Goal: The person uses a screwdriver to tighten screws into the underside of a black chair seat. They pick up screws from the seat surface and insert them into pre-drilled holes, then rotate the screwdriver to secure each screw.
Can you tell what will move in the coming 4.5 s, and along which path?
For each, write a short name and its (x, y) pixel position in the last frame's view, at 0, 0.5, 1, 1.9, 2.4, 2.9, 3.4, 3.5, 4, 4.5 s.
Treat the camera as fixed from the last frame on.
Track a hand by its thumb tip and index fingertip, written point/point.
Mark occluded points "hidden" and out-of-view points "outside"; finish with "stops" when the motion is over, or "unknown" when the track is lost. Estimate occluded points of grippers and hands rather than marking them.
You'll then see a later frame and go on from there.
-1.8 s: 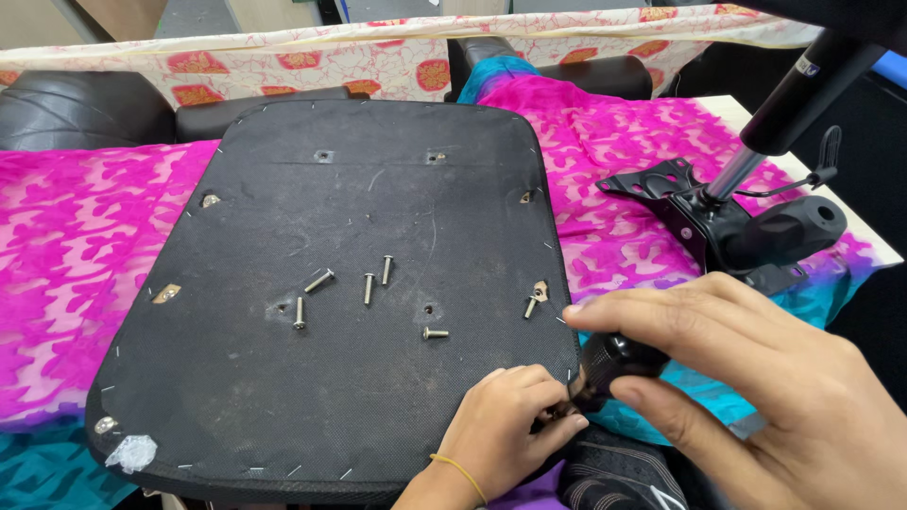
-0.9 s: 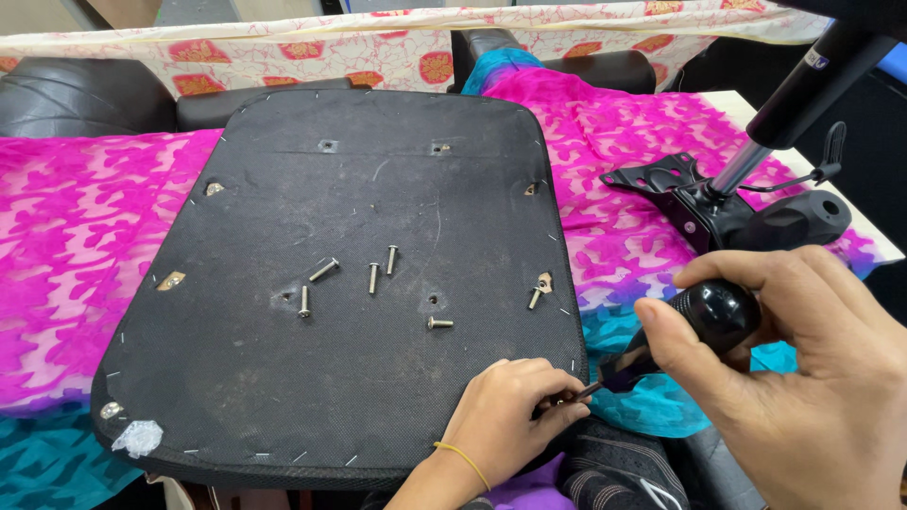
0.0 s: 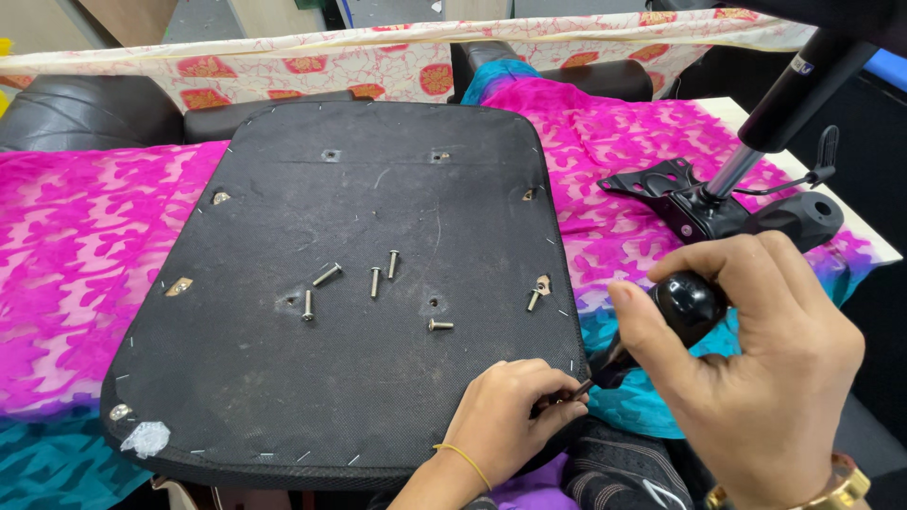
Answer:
black-handled screwdriver: (626, 351) (613, 343) (619, 342) (649, 339) (623, 336) (627, 337) (634, 337) (628, 339) (618, 332) (635, 335)
right hand: (627, 282)/(675, 270) (648, 328)/(639, 261) (615, 331)/(646, 267) (726, 315)/(713, 244) (644, 325)/(673, 255) (645, 317)/(697, 252) (655, 320)/(709, 259) (648, 320)/(696, 256) (660, 319)/(657, 249) (649, 307)/(704, 248)

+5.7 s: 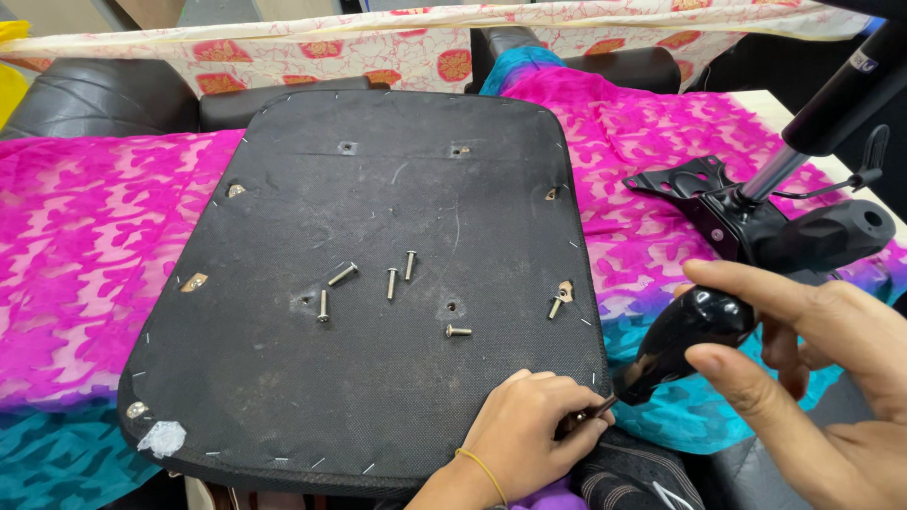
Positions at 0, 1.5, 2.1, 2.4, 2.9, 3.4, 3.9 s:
black-handled screwdriver: (658, 363) (648, 356) (655, 356) (664, 361) (756, 318) (730, 308) (721, 263)
silver screw: (556, 307) (556, 307) (556, 307) (556, 307) (556, 307) (569, 298) (581, 279)
left hand: (600, 429)/(600, 420) (599, 427)/(600, 420) (599, 422)/(599, 420) (604, 428)/(605, 424) (586, 407)/(595, 379) (573, 304)/(568, 291) (584, 283)/(589, 275)
right hand: (697, 357)/(713, 267) (695, 350)/(669, 258) (687, 343)/(692, 270) (688, 358)/(706, 280) (829, 264)/(836, 242) (764, 281)/(780, 247) (764, 227)/(781, 202)

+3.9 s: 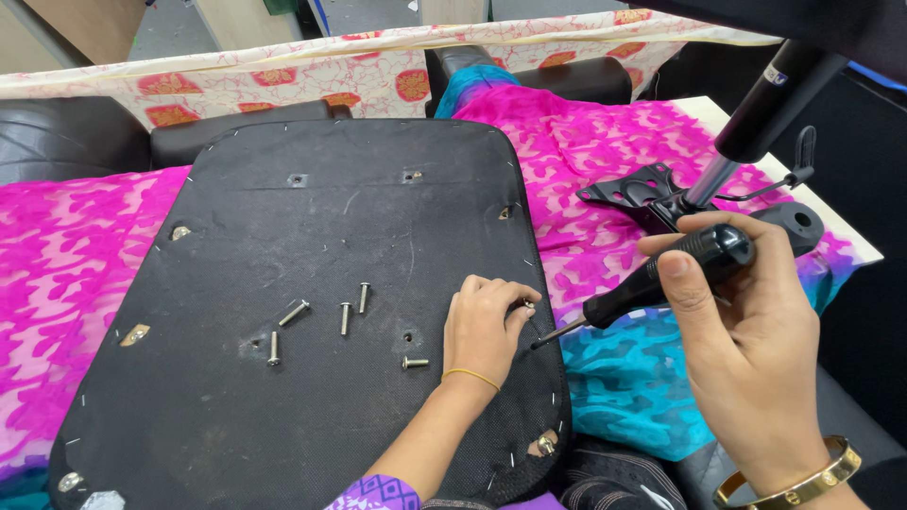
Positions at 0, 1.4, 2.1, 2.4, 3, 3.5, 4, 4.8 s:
black-handled screwdriver: (638, 292) (594, 240) (605, 244) (604, 242) (608, 246) (600, 242) (601, 236) (542, 218)
left hand: (530, 309)/(535, 300) (524, 306)/(527, 286) (525, 307)/(531, 278) (528, 306)/(532, 282) (524, 308)/(522, 285) (527, 311)/(526, 290) stops
right hand: (669, 258)/(687, 231) (610, 209)/(646, 184) (626, 208)/(662, 186) (624, 210)/(662, 184) (626, 210)/(660, 187) (621, 207)/(658, 183) (629, 197)/(668, 172) (567, 188)/(573, 130)

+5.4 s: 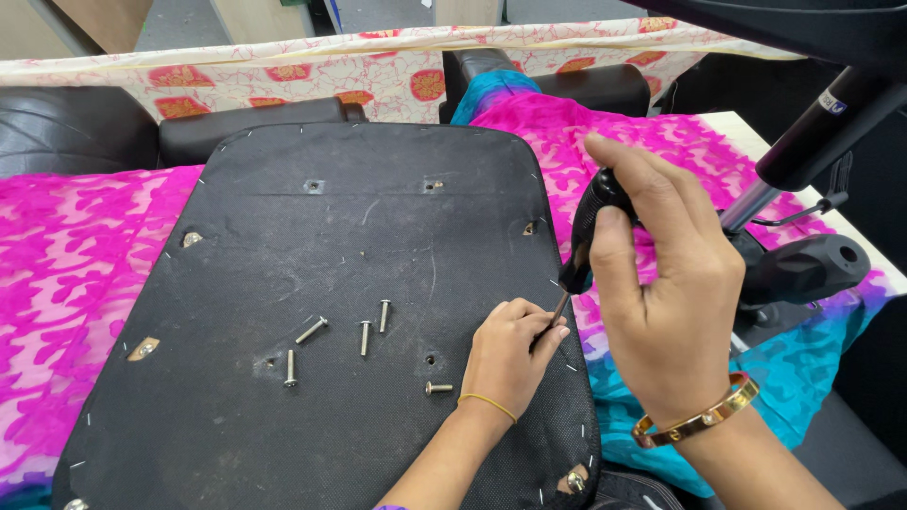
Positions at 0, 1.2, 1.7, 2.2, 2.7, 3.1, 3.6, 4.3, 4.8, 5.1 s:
black-handled screwdriver: (584, 252) (599, 264) (598, 266) (600, 255) (593, 256) (592, 257) (605, 265) (603, 254) stops
right hand: (605, 206)/(602, 142) (605, 212)/(625, 176) (598, 202)/(607, 165) (627, 204)/(620, 146) (630, 225)/(619, 157) (622, 192)/(620, 142) (604, 189)/(672, 178) (654, 184)/(632, 141) (615, 178)/(647, 154) (650, 223)/(638, 133)

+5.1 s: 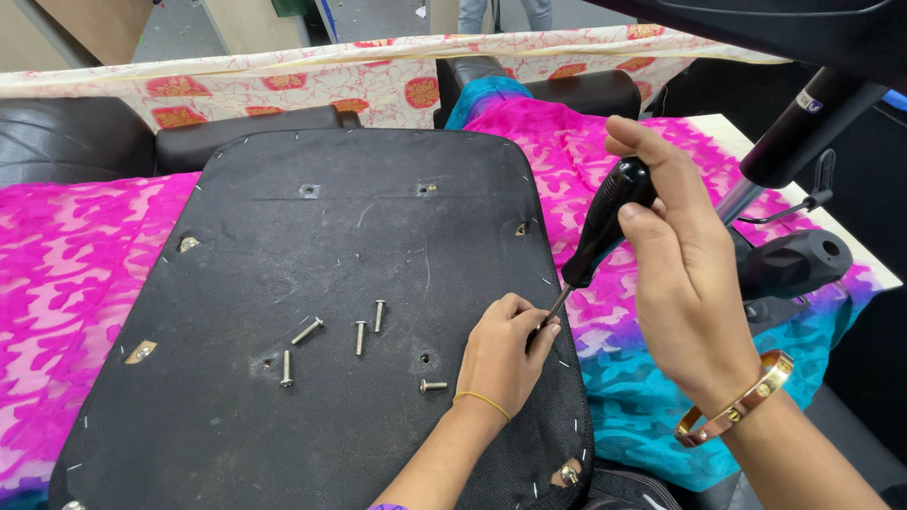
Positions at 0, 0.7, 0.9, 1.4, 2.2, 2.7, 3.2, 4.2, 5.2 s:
black-handled screwdriver: (592, 246) (606, 259) (590, 263) (597, 256) (594, 251) (596, 252) (596, 255) (591, 262) (589, 265)
right hand: (633, 217)/(620, 131) (630, 236)/(670, 141) (590, 241)/(617, 184) (620, 203)/(627, 164) (633, 209)/(622, 143) (617, 199)/(613, 146) (614, 205)/(615, 154) (596, 210)/(616, 176) (612, 218)/(613, 172)

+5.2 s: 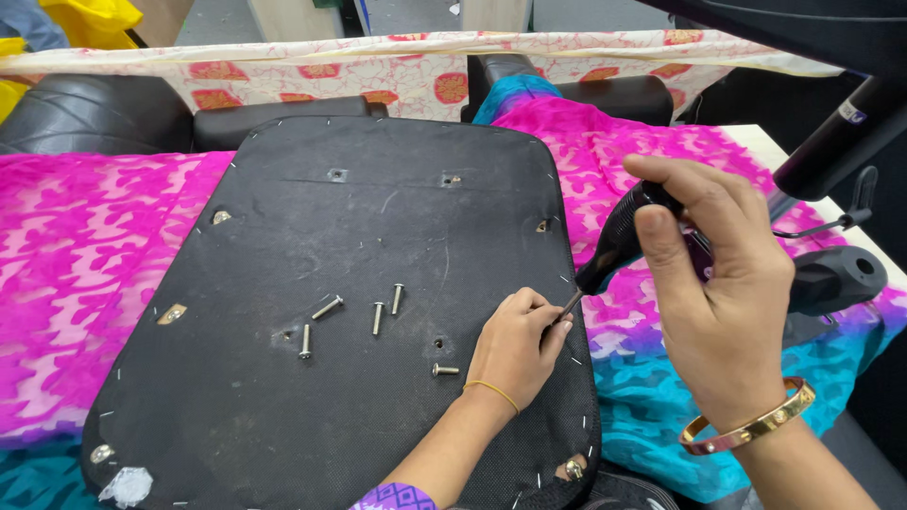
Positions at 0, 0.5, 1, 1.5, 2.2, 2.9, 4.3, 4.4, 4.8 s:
right hand: (636, 211)/(640, 166) (629, 204)/(641, 156) (647, 208)/(642, 152) (619, 205)/(627, 152) (636, 225)/(615, 155) (625, 254)/(611, 178) (609, 229)/(638, 171) (609, 218)/(647, 171) (631, 238)/(643, 184)

